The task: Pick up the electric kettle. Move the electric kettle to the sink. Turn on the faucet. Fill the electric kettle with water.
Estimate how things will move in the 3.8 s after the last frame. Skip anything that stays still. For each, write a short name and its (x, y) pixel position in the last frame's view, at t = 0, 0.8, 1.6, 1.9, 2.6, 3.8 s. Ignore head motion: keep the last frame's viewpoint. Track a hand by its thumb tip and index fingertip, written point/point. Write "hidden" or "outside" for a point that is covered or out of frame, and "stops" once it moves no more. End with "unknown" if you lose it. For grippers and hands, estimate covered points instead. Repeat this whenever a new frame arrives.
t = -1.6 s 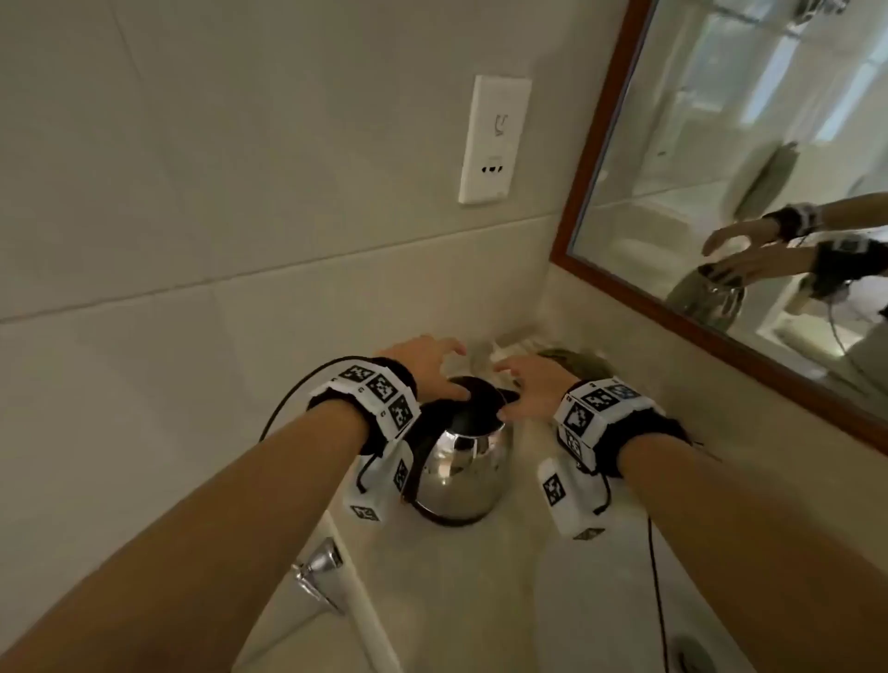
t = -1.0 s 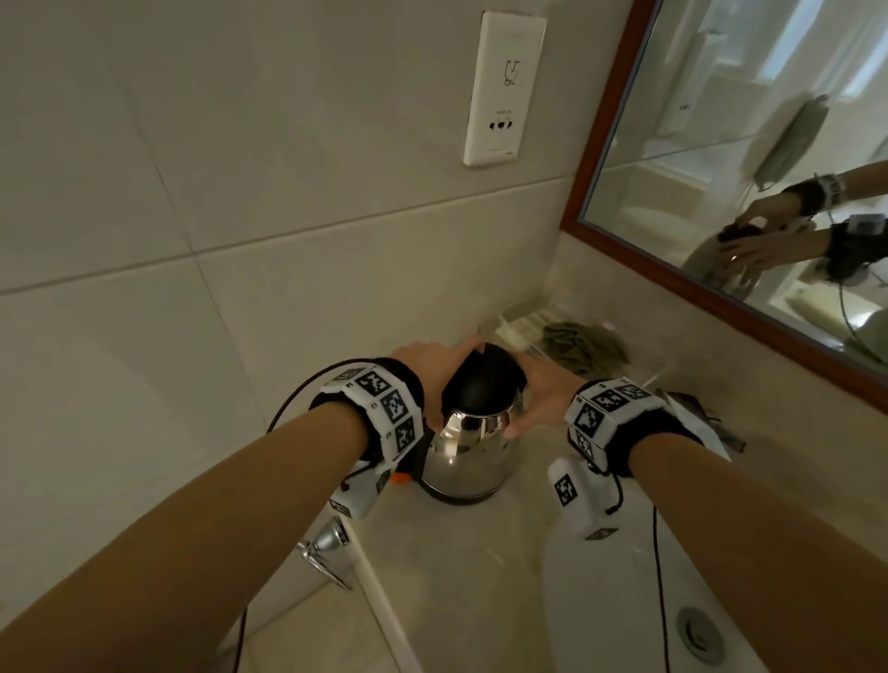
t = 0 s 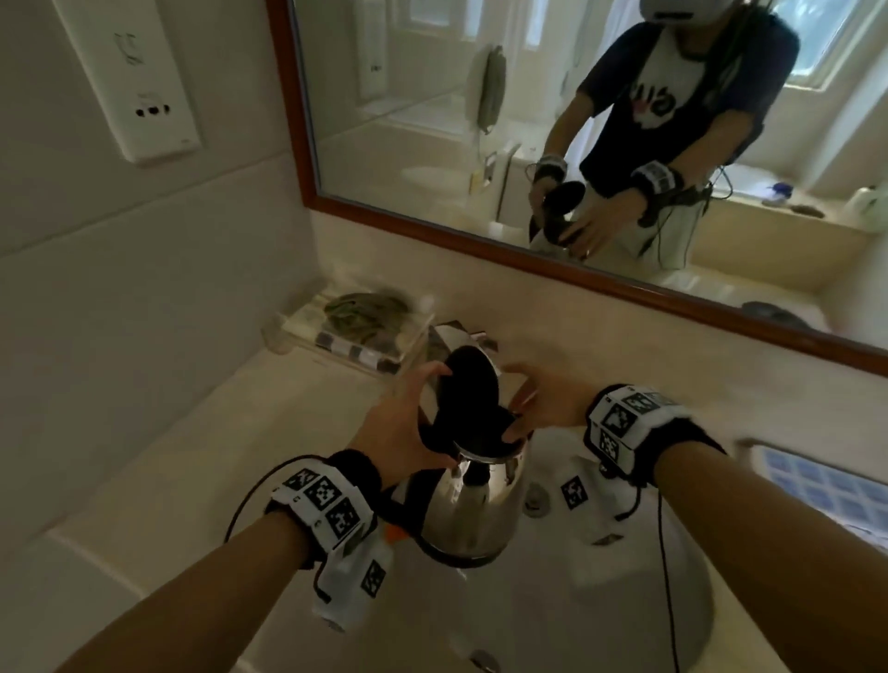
stainless steel electric kettle: (472, 486) (494, 480) (488, 473) stops
left hand: (458, 461)/(447, 369) (472, 459)/(452, 391) (465, 462)/(445, 396) (463, 460)/(438, 394) stops
right hand: (501, 437)/(500, 366) (502, 473)/(502, 397) (521, 381)/(497, 339) (521, 379)/(501, 338) (494, 470)/(507, 395) (494, 467)/(500, 395)

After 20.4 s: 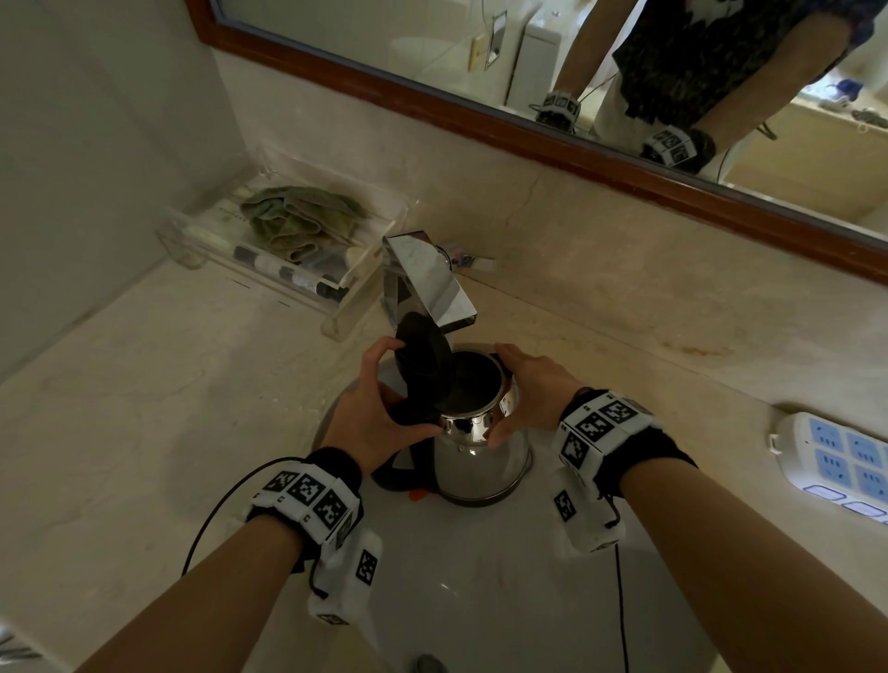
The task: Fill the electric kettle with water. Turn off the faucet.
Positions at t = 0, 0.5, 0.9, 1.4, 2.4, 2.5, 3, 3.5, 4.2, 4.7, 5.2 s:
right hand: (485, 440)/(492, 346) (485, 438)/(493, 341) (486, 437)/(493, 342) (484, 439)/(493, 342) (485, 437)/(493, 341) (486, 437)/(492, 342) (486, 437)/(491, 345) (487, 441)/(491, 347) (483, 442)/(497, 338) (522, 309)/(525, 257) (508, 298)/(495, 251)

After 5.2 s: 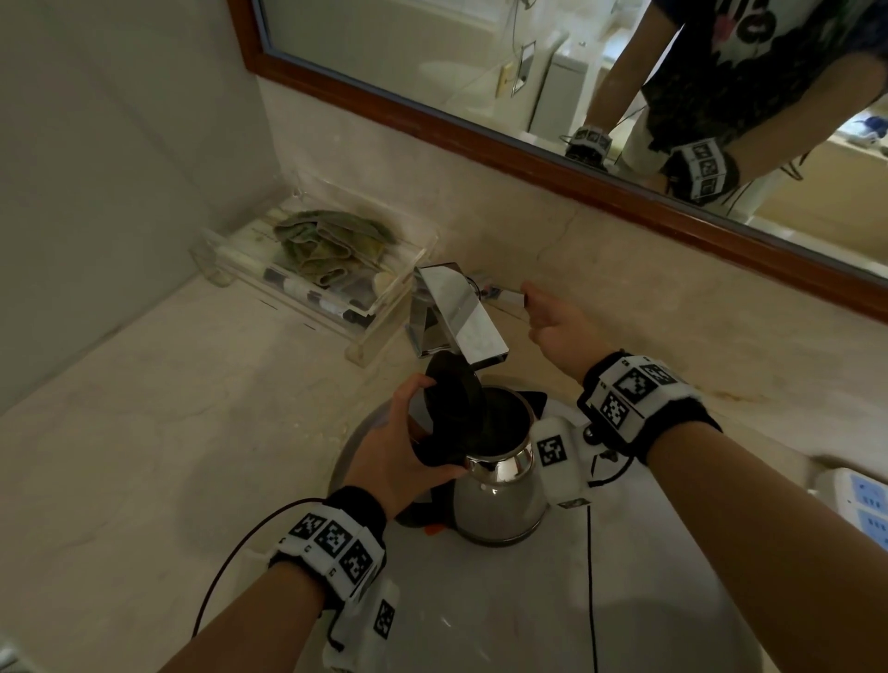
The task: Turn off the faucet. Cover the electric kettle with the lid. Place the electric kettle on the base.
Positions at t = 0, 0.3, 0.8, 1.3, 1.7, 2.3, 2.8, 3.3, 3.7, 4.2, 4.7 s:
stainless steel electric kettle: (494, 472) (494, 471) (499, 474) (495, 477) (497, 483) (499, 481) (561, 515) outside outside outside outside
left hand: (467, 468)/(446, 381) (467, 467)/(445, 382) (467, 470)/(442, 389) (456, 483)/(433, 388) (471, 503)/(485, 412) (476, 490)/(494, 399) (546, 513)/(580, 418) outside unknown
right hand: (537, 333)/(525, 284) (535, 334)/(520, 290) (515, 493)/(517, 400) (491, 490)/(531, 374) (503, 507)/(530, 387) (505, 506)/(531, 389) (565, 535)/(605, 426) outside outside outside outside

